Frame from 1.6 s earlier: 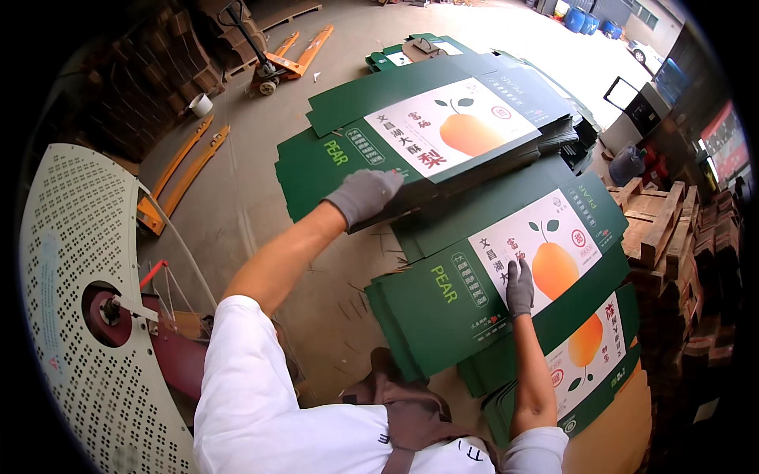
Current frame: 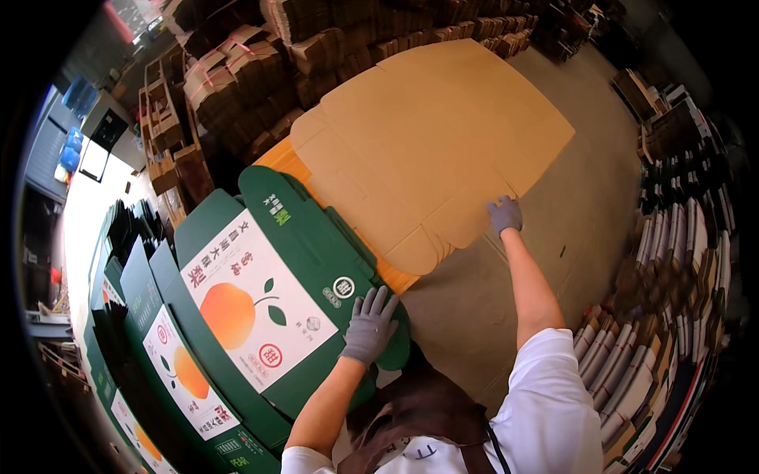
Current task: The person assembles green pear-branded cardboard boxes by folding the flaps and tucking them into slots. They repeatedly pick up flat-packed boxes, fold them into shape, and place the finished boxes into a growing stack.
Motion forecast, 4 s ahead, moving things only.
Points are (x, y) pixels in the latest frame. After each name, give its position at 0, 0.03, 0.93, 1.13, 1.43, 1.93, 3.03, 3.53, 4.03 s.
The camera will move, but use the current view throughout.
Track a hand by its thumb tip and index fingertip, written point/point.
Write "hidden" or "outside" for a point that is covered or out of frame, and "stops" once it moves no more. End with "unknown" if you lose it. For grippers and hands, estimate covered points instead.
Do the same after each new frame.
green box lid blank with brown back: (427, 148) (429, 146) (315, 121) (144, 332) (219, 356) (240, 350) (247, 331) (249, 329) (252, 323)
left hand: (394, 325)/(392, 299) (399, 317)/(397, 290) (262, 305)/(294, 281) (172, 395)/(201, 376) (272, 421)/(280, 422) (289, 460)/(292, 453) (272, 435)/(252, 425) stops
right hand: (487, 206)/(496, 204) (492, 203)/(501, 202) (401, 233)/(414, 218) (272, 384)/(256, 371) (274, 355)/(286, 345) (208, 240)/(223, 227) (175, 232)/(179, 221) stops

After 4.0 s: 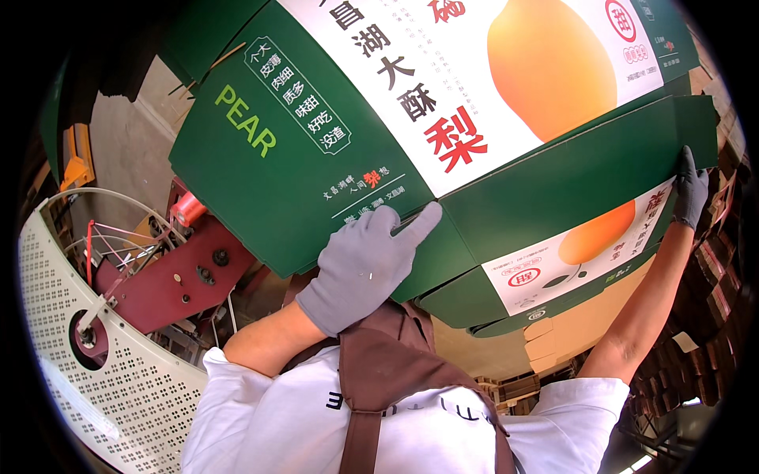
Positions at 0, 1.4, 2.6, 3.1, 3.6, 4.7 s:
green box lid blank with brown back: (581, 243) (577, 226) (570, 231) (579, 224) stops
left hand: (400, 243)/(432, 209) (399, 250)/(422, 207) (403, 245)/(427, 201) (596, 192)/(617, 184) (513, 226)/(551, 186) (487, 220)/(514, 164)
right hand: (686, 147)/(686, 149) (672, 139)/(679, 142) (623, 98)/(645, 89) (623, 73)/(650, 71) (618, 61)/(644, 60) (594, 34)/(624, 28)

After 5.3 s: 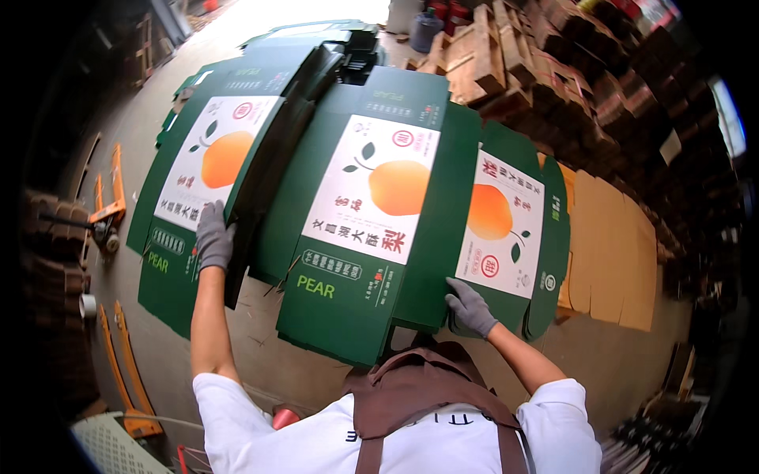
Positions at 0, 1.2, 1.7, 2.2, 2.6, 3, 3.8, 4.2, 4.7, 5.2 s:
green PEAR box body blank: (216, 158) (424, 182) (426, 180) (408, 184) stops
green box lid blank with brown back: (611, 251) (611, 251) (611, 251) (611, 251) (602, 260) (591, 253) (651, 233) (543, 215) (531, 230) (521, 238)
left hand: (235, 224)/(219, 199) (438, 278)/(433, 254) (429, 265)/(424, 241) (404, 252)/(404, 228) (400, 256)/(399, 230) (413, 261)/(408, 236) (437, 257)/(430, 233) (449, 240)/(456, 245) (471, 314)/(464, 309) (457, 310)/(452, 305)
right hand: (447, 298)/(449, 279) (442, 218)/(440, 220) (479, 237)/(476, 244) (587, 329)/(585, 335) (596, 319)/(598, 327) (588, 316)/(591, 325) (682, 275)/(680, 275) (526, 292)/(532, 286) (520, 179)/(527, 173) (516, 143)/(522, 149)

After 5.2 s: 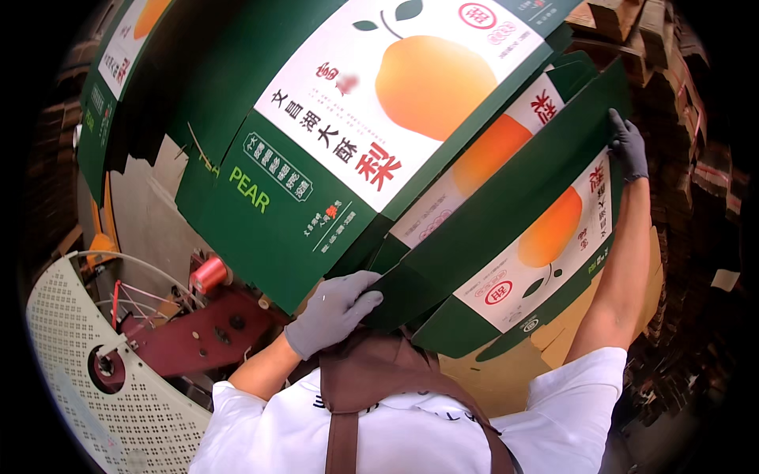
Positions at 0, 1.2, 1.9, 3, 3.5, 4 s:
green box lid blank with brown back: (540, 237) (537, 219) (538, 217) (536, 218) (528, 212) (507, 176)
left hand: (379, 296)/(381, 281) (372, 262)/(382, 229) (373, 259)/(385, 227) (368, 259)/(380, 226) (365, 259)/(377, 224) (345, 257)/(351, 222)
right hand: (612, 108)/(613, 121) (603, 74)/(608, 80) (600, 76)/(605, 84) (600, 76)/(604, 89) (591, 77)/(597, 85) (561, 67)/(587, 74)

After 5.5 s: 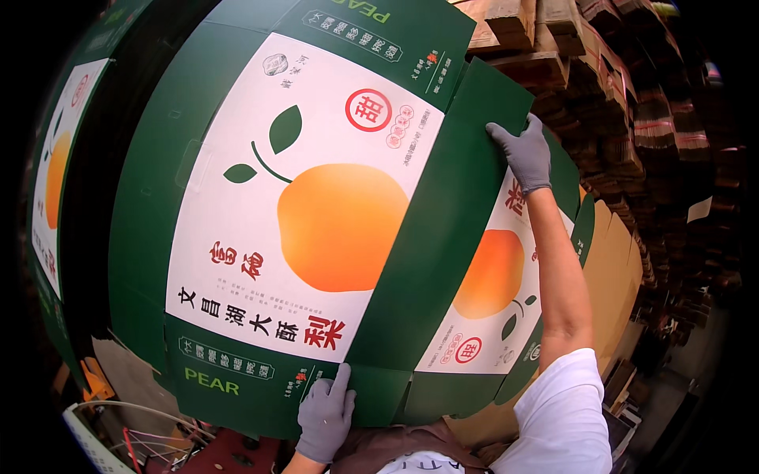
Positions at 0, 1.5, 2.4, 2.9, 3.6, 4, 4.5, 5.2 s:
green PEAR box body blank: (302, 207) (291, 197) (305, 200) (295, 199) (293, 207) stops
left hand: (352, 395)/(344, 365) (150, 323)/(152, 317) (167, 313)/(174, 308) (149, 309)/(153, 308) (363, 340)/(369, 301) (360, 352)/(362, 312) (340, 327)/(332, 284) (99, 319)/(74, 293)
right hand: (491, 126)/(524, 114) (429, 142)/(440, 119) (442, 144)/(456, 123) (429, 143)/(447, 124) (349, 220)/(373, 171) (380, 117)/(400, 80) (349, 165)/(381, 123) (308, 310)/(332, 271)

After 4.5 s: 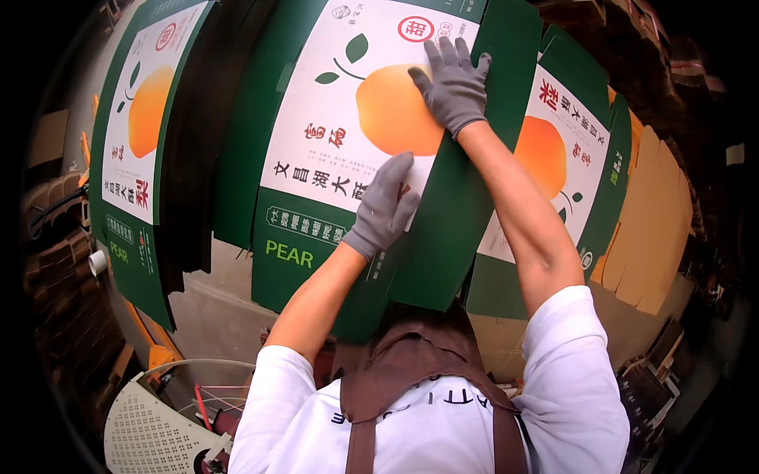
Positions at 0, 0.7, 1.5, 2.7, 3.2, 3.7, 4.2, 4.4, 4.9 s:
green PEAR box body blank: (142, 109) (142, 109) (148, 112) (416, 80) (361, 74) stops
green box lid blank with brown back: (650, 219) (650, 219) (650, 219) (650, 219) (650, 219) (650, 219) (648, 239) (657, 243) (651, 232)
left hand: (414, 193)/(406, 155) (176, 234)/(150, 216) (177, 240)/(158, 218) (313, 249)/(301, 226) (268, 245)/(257, 228) (541, 301)/(550, 287) (593, 248)/(589, 250) (606, 266)/(602, 264) (618, 297)/(611, 297)
right hand: (411, 70)/(430, 39) (384, 194)/(404, 155) (262, 187)/(275, 158) (446, 227)/(442, 219) (384, 239)/(393, 239) (593, 274)/(590, 274) (603, 274)/(593, 273) (618, 303)/(609, 296) (672, 309)/(671, 298)

